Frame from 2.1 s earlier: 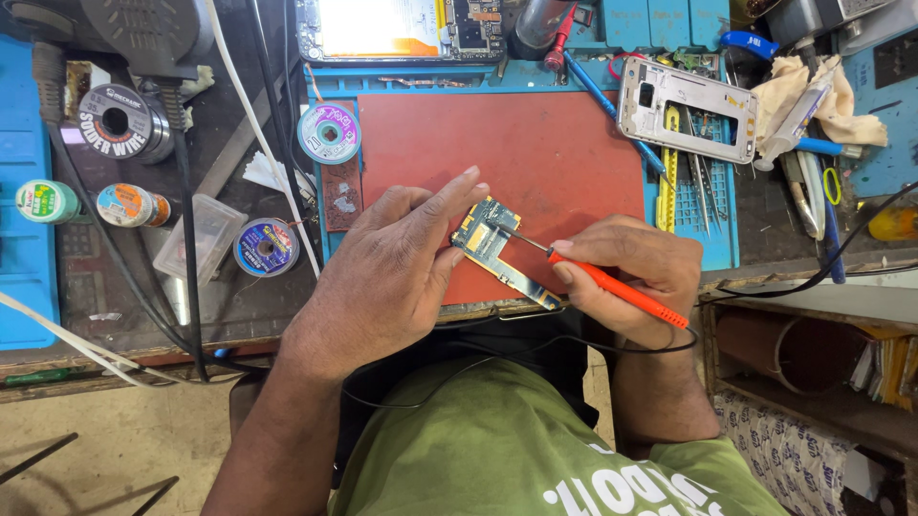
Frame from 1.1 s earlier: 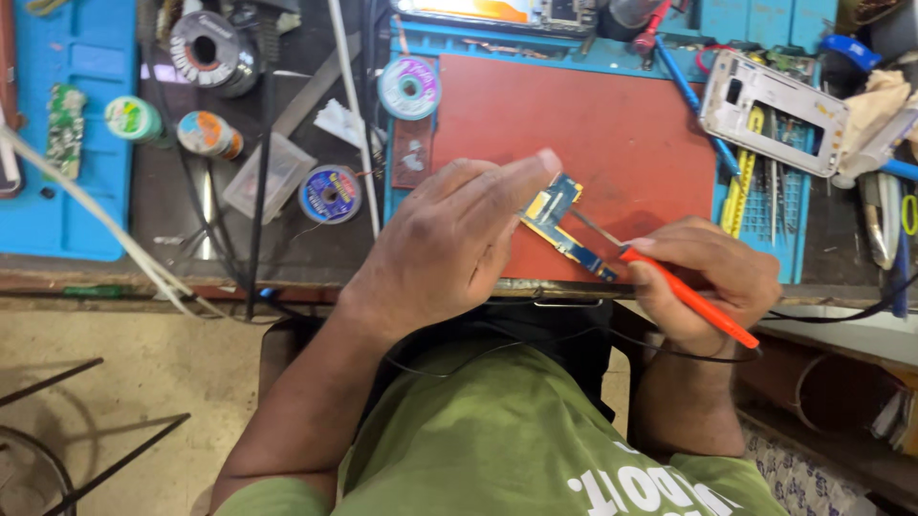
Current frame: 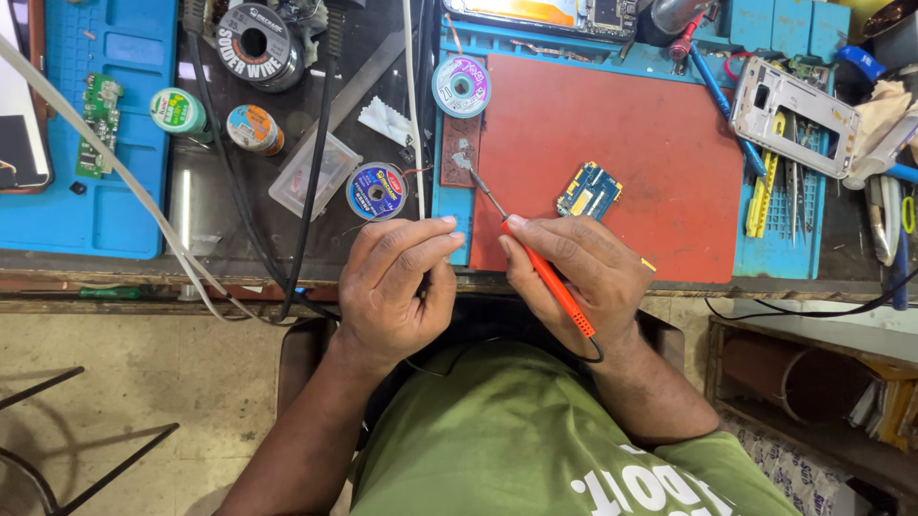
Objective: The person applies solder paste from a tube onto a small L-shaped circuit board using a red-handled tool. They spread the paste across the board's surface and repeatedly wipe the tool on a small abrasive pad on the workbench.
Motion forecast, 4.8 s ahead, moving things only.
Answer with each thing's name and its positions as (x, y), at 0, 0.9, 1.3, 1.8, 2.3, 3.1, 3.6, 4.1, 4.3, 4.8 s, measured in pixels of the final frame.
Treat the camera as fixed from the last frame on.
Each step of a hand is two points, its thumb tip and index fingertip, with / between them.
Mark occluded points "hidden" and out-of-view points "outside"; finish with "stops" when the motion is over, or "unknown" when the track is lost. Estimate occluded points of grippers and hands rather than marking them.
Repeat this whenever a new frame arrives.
small L-shaped circuit board: (587, 201) (587, 201) (587, 201) (605, 208) stops
red-handled soldering iron: (539, 265) (655, 295) (741, 280) (729, 282) (711, 289) (706, 289) (710, 285) (709, 281) (710, 285) (718, 279)
left hand: (440, 247)/(455, 236) (457, 251)/(470, 240) (584, 246)/(603, 128) (597, 225)/(635, 99) stops
right hand: (509, 242)/(517, 218) (625, 260)/(639, 241) (703, 257)/(703, 236) (684, 257)/(693, 237) (660, 263)/(673, 241) (655, 262)/(669, 242) (657, 258)/(669, 234) (658, 252)/(671, 230) (660, 257)/(672, 236) (668, 255)/(680, 231)

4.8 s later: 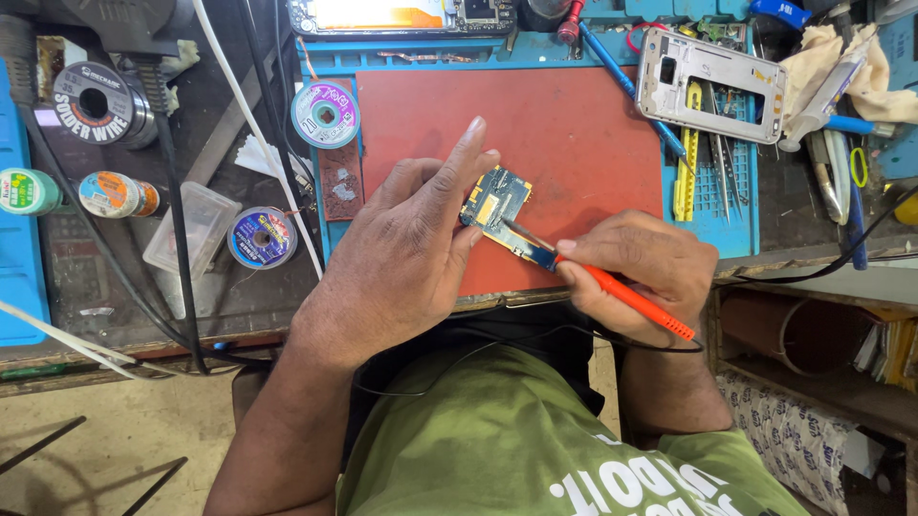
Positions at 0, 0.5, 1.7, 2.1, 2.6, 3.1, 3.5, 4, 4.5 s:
red-handled soldering iron: (612, 285) (614, 283) (608, 285) (604, 282) (613, 277) (613, 280) (615, 278) (618, 272) (620, 266)
right hand: (562, 264)/(567, 239) (561, 262)/(570, 242) (557, 257)/(567, 238) (556, 259)/(566, 236) (571, 247)/(578, 236) (568, 257)/(572, 240) (562, 257)/(571, 237) (567, 249)/(576, 232) (575, 244)/(578, 225)

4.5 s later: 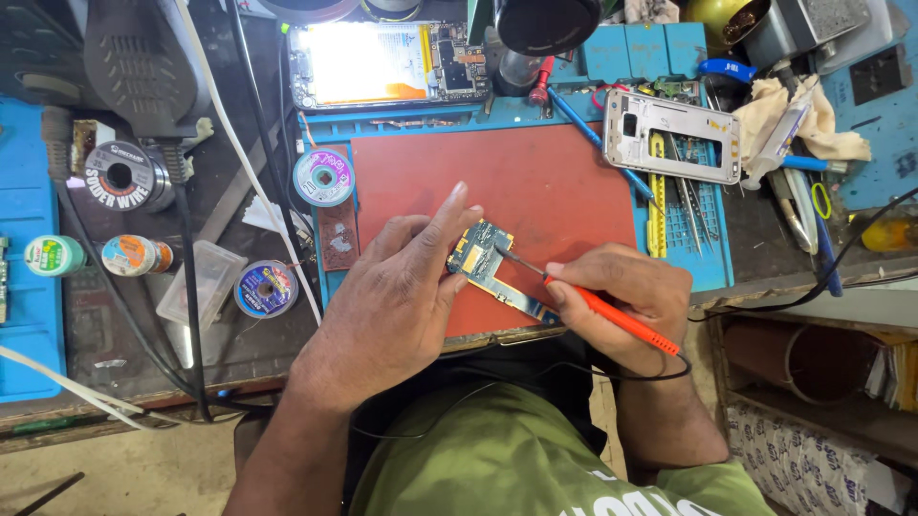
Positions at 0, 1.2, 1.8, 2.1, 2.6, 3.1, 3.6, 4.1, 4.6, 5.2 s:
red-handled soldering iron: (598, 305) (597, 311) (594, 316) (601, 307) (595, 311) (595, 310) (604, 304) (600, 313) (597, 316) (589, 328)
right hand: (555, 286)/(557, 268) (549, 292)/(554, 278) (546, 301)/(551, 283) (552, 288)/(556, 269) (547, 299)/(549, 279) (546, 299)/(550, 279) (559, 286)/(562, 268) (555, 306)/(557, 283) (548, 301)/(555, 287) (540, 318)/(541, 292)

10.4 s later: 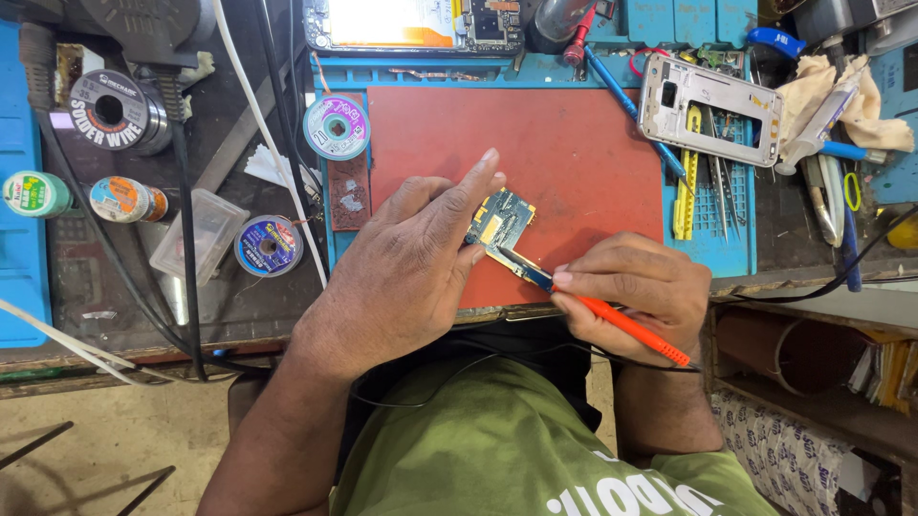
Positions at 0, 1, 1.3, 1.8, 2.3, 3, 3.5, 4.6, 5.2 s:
red-handled soldering iron: (605, 311) (610, 306) (609, 304) (613, 299) (617, 291) (619, 290) (621, 288) (618, 294) (616, 296)
right hand: (555, 292)/(564, 272) (561, 288)/(569, 265) (559, 284)/(569, 263) (562, 280)/(572, 259) (569, 271)/(579, 252) (571, 271)/(580, 252) (572, 268)/(581, 246) (569, 276)/(577, 255) (565, 280)/(575, 259)

